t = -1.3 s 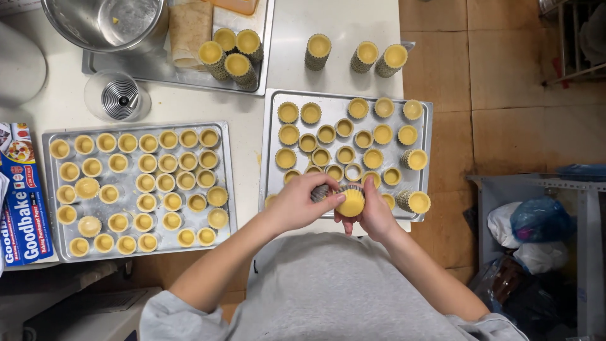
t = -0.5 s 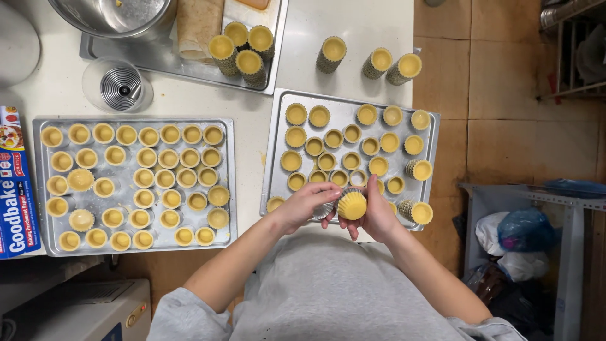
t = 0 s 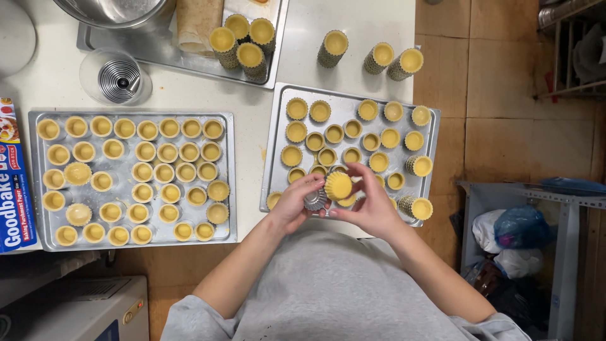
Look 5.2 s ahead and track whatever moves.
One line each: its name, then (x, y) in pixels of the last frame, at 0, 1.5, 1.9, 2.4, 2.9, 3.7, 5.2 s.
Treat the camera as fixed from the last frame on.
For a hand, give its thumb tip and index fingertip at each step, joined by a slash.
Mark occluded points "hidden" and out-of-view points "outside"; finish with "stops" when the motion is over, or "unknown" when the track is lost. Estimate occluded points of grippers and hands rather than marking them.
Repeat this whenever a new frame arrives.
dough-lined fluted tart mold: (338, 186) (337, 199) (332, 210) (372, 212) (374, 137) (327, 103) (339, 107)
small empty metal mold: (314, 200) (315, 200) (312, 214) (307, 206) (288, 211) (238, 238) (144, 112)
left hand: (320, 179)/(326, 183) (337, 184)/(340, 190) (322, 194)/(330, 202) (311, 189)/(322, 193) (287, 193)/(298, 193) (230, 223)/(241, 216) (123, 110)/(138, 115)
right hand: (332, 210)/(345, 164) (345, 213)/(336, 179) (333, 227)/(333, 194) (363, 225)/(371, 197) (368, 149)/(375, 125) (324, 118)/(326, 94) (317, 210)/(318, 185)

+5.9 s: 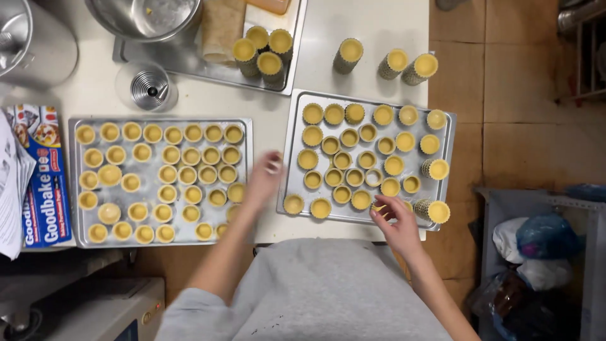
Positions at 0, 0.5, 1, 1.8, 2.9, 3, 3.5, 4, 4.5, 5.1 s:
dough-lined fluted tart mold: (312, 114) (312, 114) (312, 114) (312, 114) (313, 99) (313, 99) (309, 97) stops
dough-lined fluted tart mold: (334, 114) (334, 114) (334, 114) (334, 114) (334, 114) (334, 114) (345, 101) (345, 102) (349, 104) (343, 104)
dough-lined fluted tart mold: (312, 135) (312, 135) (312, 135) (318, 128) (323, 120) (323, 119) (326, 110) (329, 113) (325, 117) (321, 122)
left hand: (284, 167)/(278, 154) (325, 182)/(312, 150) (325, 180)/(316, 150) (326, 160)/(309, 127) (326, 131)/(313, 104) (323, 131)/(309, 107) (329, 130)/(314, 107) (336, 122)/(331, 93) (343, 118)/(350, 85) (315, 128)/(309, 106)
right hand: (373, 214)/(376, 197) (369, 223)/(371, 207) (373, 226)/(375, 211) (378, 221)/(381, 207) (381, 216)/(384, 201) stops

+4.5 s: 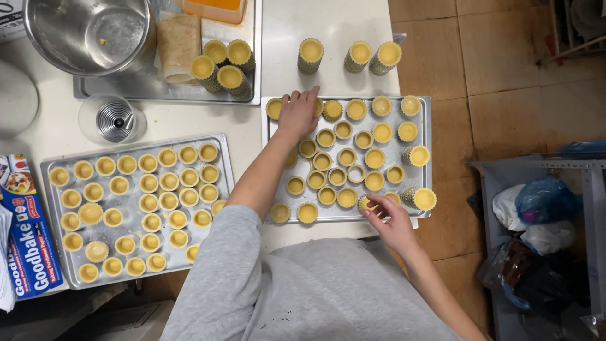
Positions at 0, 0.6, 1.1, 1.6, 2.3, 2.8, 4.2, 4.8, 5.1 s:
dough-lined fluted tart mold: (315, 107) (302, 108) stops
stack of dough-lined tart molds: (420, 198) (420, 198) (420, 198) (420, 198) (420, 198) (413, 192) (366, 234) (278, 245) (231, 257)
dough-lined fluted tart mold: hidden hidden hidden hidden hidden hidden hidden (333, 175) (282, 130)
left hand: (315, 120)/(315, 87) (288, 136)/(279, 114) (297, 133)/(286, 112) (302, 132)/(288, 109) (280, 128)/(270, 114) (277, 151)/(265, 138) (375, 236)/(357, 220) (306, 240)/(291, 216) (266, 248)/(249, 228)
right hand: (365, 213)/(368, 198) (363, 213)/(365, 198) (364, 215)/(365, 201) (363, 214)/(365, 200) (374, 214)/(375, 201) (400, 205)/(421, 174) (360, 217)/(358, 213) (333, 169)/(328, 167) (280, 140)/(285, 113)

